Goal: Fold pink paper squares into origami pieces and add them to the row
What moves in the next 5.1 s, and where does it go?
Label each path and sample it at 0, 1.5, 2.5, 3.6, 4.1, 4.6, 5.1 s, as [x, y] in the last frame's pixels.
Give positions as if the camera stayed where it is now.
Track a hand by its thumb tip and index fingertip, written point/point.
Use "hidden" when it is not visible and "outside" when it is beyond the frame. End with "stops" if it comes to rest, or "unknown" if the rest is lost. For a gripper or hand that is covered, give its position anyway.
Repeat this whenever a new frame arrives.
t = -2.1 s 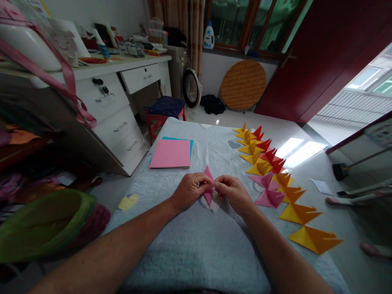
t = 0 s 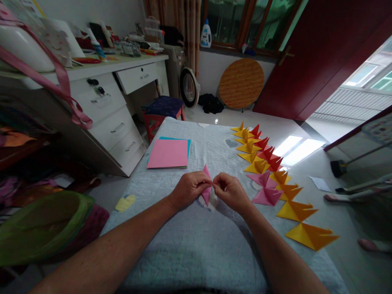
right hand: [215, 187]/[215, 188] [214, 181]/[212, 184] [213, 181]/[209, 182] [214, 182]/[212, 181] [214, 181]/[210, 184] stops

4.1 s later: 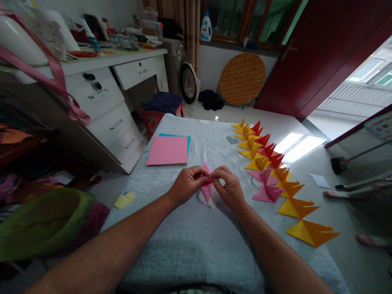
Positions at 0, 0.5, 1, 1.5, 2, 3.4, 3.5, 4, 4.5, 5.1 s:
left hand: [211, 178]/[210, 178] [212, 179]/[211, 179] [210, 179]/[210, 179] [212, 179]/[211, 180] [213, 179]/[212, 181] [211, 181]/[212, 183] [211, 181]/[212, 183] stops

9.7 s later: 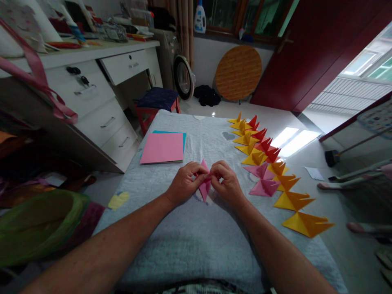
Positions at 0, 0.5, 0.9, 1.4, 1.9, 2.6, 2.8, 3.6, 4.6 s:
right hand: [214, 177]/[212, 179] [213, 177]/[212, 177] [211, 177]/[209, 174] [212, 177]/[212, 179] [214, 181]/[214, 183] [215, 182]/[213, 182] [213, 182]/[211, 182] [215, 179]/[214, 183] [216, 183]/[215, 186]

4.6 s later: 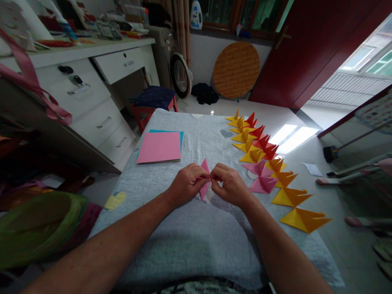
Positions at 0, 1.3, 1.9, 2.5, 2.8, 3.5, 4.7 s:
pink origami piece: [205, 180] [202, 185] [207, 176] [208, 182] [208, 195] [205, 185] [273, 203]
left hand: [209, 179]/[209, 182] [210, 178]/[206, 182] [208, 177]/[200, 162] [207, 178]/[208, 173] [207, 184]/[208, 176] [202, 172]/[201, 172] [204, 175]/[203, 174]
right hand: [214, 181]/[213, 184] [213, 176]/[211, 175] [219, 167]/[221, 172] [219, 170]/[215, 169] [211, 187]/[207, 180] [208, 181]/[212, 182] [280, 206]/[283, 214]

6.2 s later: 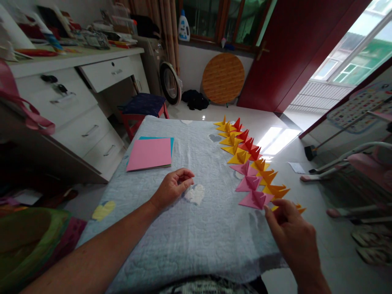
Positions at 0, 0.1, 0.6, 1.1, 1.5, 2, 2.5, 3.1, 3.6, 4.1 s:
left hand: [193, 181]/[193, 179] [191, 179]/[191, 178] [163, 161]/[165, 156] [166, 165]/[164, 162] [166, 164]/[164, 163] [166, 165]/[163, 163] [167, 165]/[164, 163] [168, 166]/[165, 160] [169, 167]/[167, 163] [169, 168]/[169, 162]
right hand: [265, 206]/[270, 205] [263, 210]/[266, 209] [198, 191]/[198, 195] [198, 180]/[197, 183] stops

